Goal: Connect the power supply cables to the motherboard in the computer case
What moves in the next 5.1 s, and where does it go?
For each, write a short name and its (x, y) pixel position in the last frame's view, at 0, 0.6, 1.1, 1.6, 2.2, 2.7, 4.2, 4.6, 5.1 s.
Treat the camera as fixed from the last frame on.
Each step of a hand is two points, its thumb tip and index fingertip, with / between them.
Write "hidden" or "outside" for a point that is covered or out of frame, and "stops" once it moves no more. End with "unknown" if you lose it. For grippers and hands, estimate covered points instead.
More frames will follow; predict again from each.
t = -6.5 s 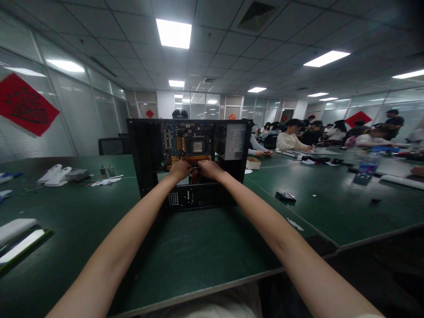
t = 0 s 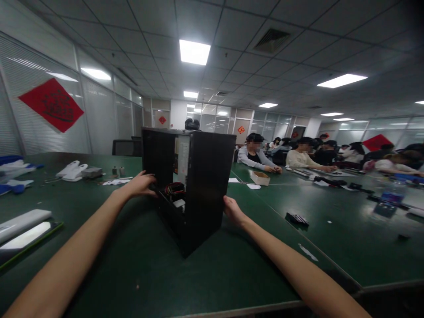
black computer case: (188, 185) (199, 175) (201, 176) (199, 168) stops
multicolored power cable bundle with black connector: (174, 190) (174, 190) (174, 190) (191, 188) (194, 187) (193, 189) (200, 191) stops
left hand: (156, 196)/(157, 185) (189, 203)/(178, 197) (190, 196)/(182, 196) (187, 195)/(187, 194) (191, 186)/(191, 190) (189, 180)/(193, 176) (197, 183)/(204, 181) stops
right hand: (222, 196)/(213, 197) (235, 178)/(224, 180) (271, 161)/(265, 169) (188, 188)/(190, 189) (195, 178)/(193, 177) (196, 179)/(190, 174) (207, 182)/(205, 181) (212, 182)/(212, 181) (211, 183)/(210, 182)

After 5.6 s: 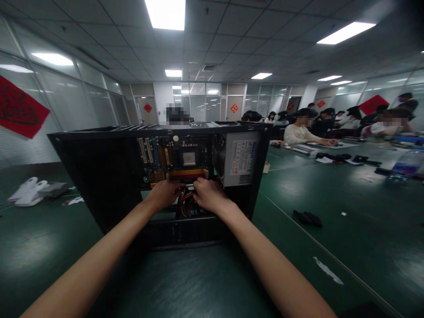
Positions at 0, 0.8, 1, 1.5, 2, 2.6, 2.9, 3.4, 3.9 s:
right hand: (196, 194)/(195, 190) (196, 189)/(192, 189) (196, 188)/(194, 188) (197, 189)/(194, 188) (199, 187)/(195, 187) (200, 187)/(196, 188) (200, 187)/(198, 191) (198, 188)/(199, 192) (201, 187)/(199, 189)

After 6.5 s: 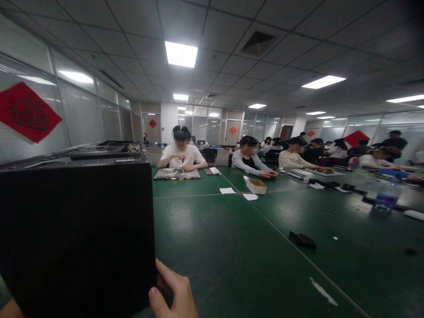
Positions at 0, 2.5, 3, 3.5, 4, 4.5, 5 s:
black computer case: (76, 234) (184, 208) (181, 205) stops
multicolored power cable bundle with black connector: hidden (203, 217) (203, 219) (198, 216) (194, 200) (201, 199) (200, 199)
right hand: (151, 291)/(159, 262) (267, 185)/(257, 193) unknown

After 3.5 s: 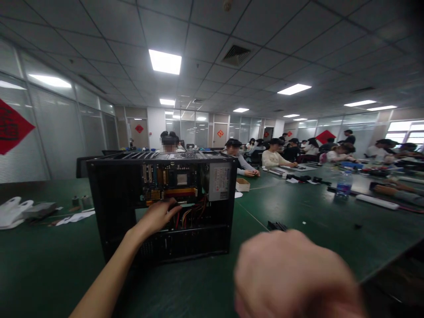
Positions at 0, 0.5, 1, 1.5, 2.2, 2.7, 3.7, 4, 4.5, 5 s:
multicolored power cable bundle with black connector: (187, 215) (180, 199) (186, 197) (185, 197) (182, 200) (181, 198) (177, 205) (176, 200) (183, 192) (177, 206)
left hand: (180, 207)/(178, 207) (181, 194)/(183, 192) (179, 203)/(180, 199) (181, 202)/(176, 186) (177, 211)/(183, 185) (173, 208)/(181, 184) (175, 209)/(181, 187) (173, 208)/(178, 186) (172, 190)/(177, 185) (174, 196)/(180, 192)
right hand: (268, 247)/(239, 247) (176, 195)/(180, 205) (185, 190)/(187, 199) (180, 193)/(185, 203) (179, 207)/(174, 205) (175, 203)/(178, 209) (172, 198)/(174, 211) (170, 204)/(166, 205) (178, 183)/(172, 184) (186, 197)/(179, 194)

